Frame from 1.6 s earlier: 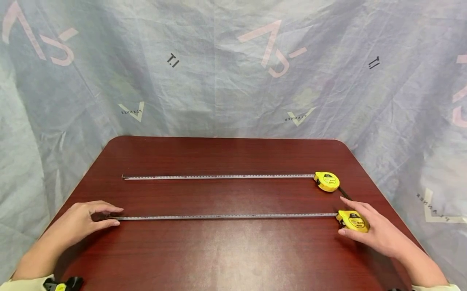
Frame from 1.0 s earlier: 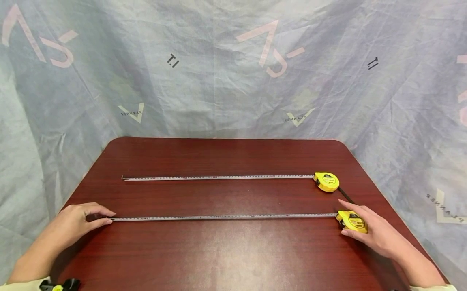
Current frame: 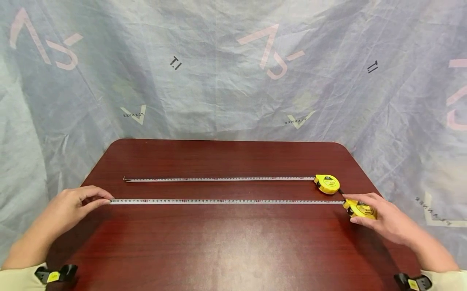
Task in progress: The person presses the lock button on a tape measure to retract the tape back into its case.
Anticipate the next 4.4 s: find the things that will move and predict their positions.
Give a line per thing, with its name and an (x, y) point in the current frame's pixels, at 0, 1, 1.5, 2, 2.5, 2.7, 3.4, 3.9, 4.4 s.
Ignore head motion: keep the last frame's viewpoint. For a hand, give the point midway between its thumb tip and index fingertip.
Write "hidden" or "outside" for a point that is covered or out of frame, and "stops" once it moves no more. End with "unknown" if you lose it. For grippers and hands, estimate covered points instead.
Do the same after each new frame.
yellow tape measure: (360, 209) (371, 178) (368, 177) (366, 180) (367, 179) (367, 179) (356, 181) (348, 182) (339, 181)
left hand: (109, 202) (101, 169) (96, 168) (95, 168) (94, 169) (94, 169) (106, 172) (116, 175) (128, 175)
right hand: (348, 209) (359, 182) (358, 186) (359, 192) (356, 179) (357, 180) (347, 182) (340, 183) (332, 182)

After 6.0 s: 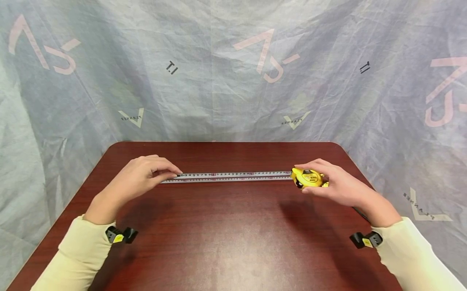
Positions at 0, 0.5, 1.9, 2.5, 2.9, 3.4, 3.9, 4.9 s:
yellow tape measure: (308, 179) (295, 180) (266, 177) (259, 178) (256, 179) (254, 178) (257, 178) (293, 189)
left hand: (178, 177) (189, 177) (220, 175) (231, 174) (235, 175) (236, 174) (235, 176) (188, 174)
right hand: (301, 181) (288, 182) (258, 181) (250, 181) (247, 181) (246, 181) (249, 181) (285, 192)

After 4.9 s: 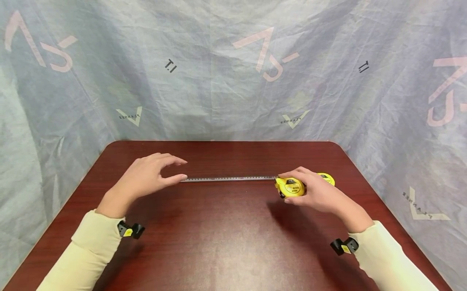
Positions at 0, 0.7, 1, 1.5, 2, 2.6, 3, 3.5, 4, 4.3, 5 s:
yellow tape measure: (290, 188) (321, 207) (330, 214) (335, 222) stops
left hand: (186, 171) (151, 180) (143, 182) (134, 184) (135, 182) (141, 167) (139, 163) (132, 175) (128, 179) (127, 180) (120, 173)
right hand: (283, 190) (315, 208) (324, 216) (330, 222) (334, 214) (327, 178) (320, 169) (317, 178) (317, 182) (317, 183) (327, 177)

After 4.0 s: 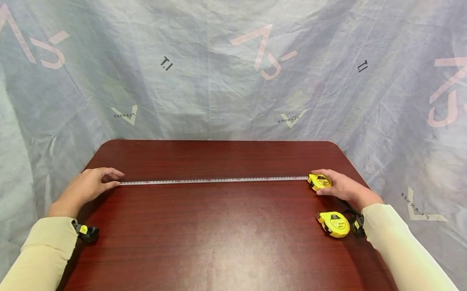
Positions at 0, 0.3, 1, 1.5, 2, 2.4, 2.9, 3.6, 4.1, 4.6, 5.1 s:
yellow tape measure: (320, 183) (320, 183) (332, 178) (345, 171) (349, 167) (350, 165) (345, 166) (339, 167) (330, 168) (321, 168) (311, 169)
left hand: (122, 180) (122, 181) (114, 173) (108, 162) (104, 157) (102, 158) (103, 158) (113, 159) (126, 162) (142, 162) (157, 163)
right hand: (315, 182) (315, 183) (325, 177) (337, 173) (342, 175) (344, 177) (338, 168) (332, 168) (324, 169) (315, 169) (305, 170)

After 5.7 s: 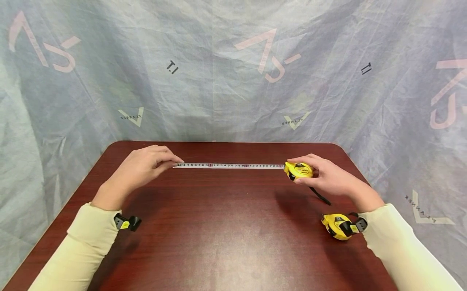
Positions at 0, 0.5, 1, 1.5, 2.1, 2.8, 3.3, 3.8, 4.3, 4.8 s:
yellow tape measure: (299, 171) (291, 172) (280, 171) (271, 171) (261, 170) (255, 172) (255, 171) (260, 172) (281, 178) (302, 184)
left hand: (178, 165) (191, 167) (204, 168) (218, 168) (229, 167) (237, 168) (238, 172) (233, 170) (205, 168) (177, 168)
right hand: (293, 173) (284, 175) (273, 174) (265, 173) (254, 174) (248, 174) (248, 174) (252, 174) (275, 179) (296, 185)

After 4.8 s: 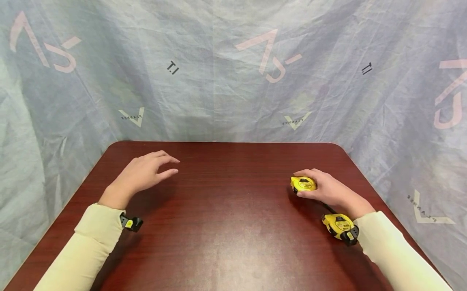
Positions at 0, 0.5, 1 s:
yellow tape measure: (303, 184) (316, 187) (321, 188)
left hand: (178, 168) (164, 174) (157, 176)
right hand: (296, 185) (310, 187) (315, 189)

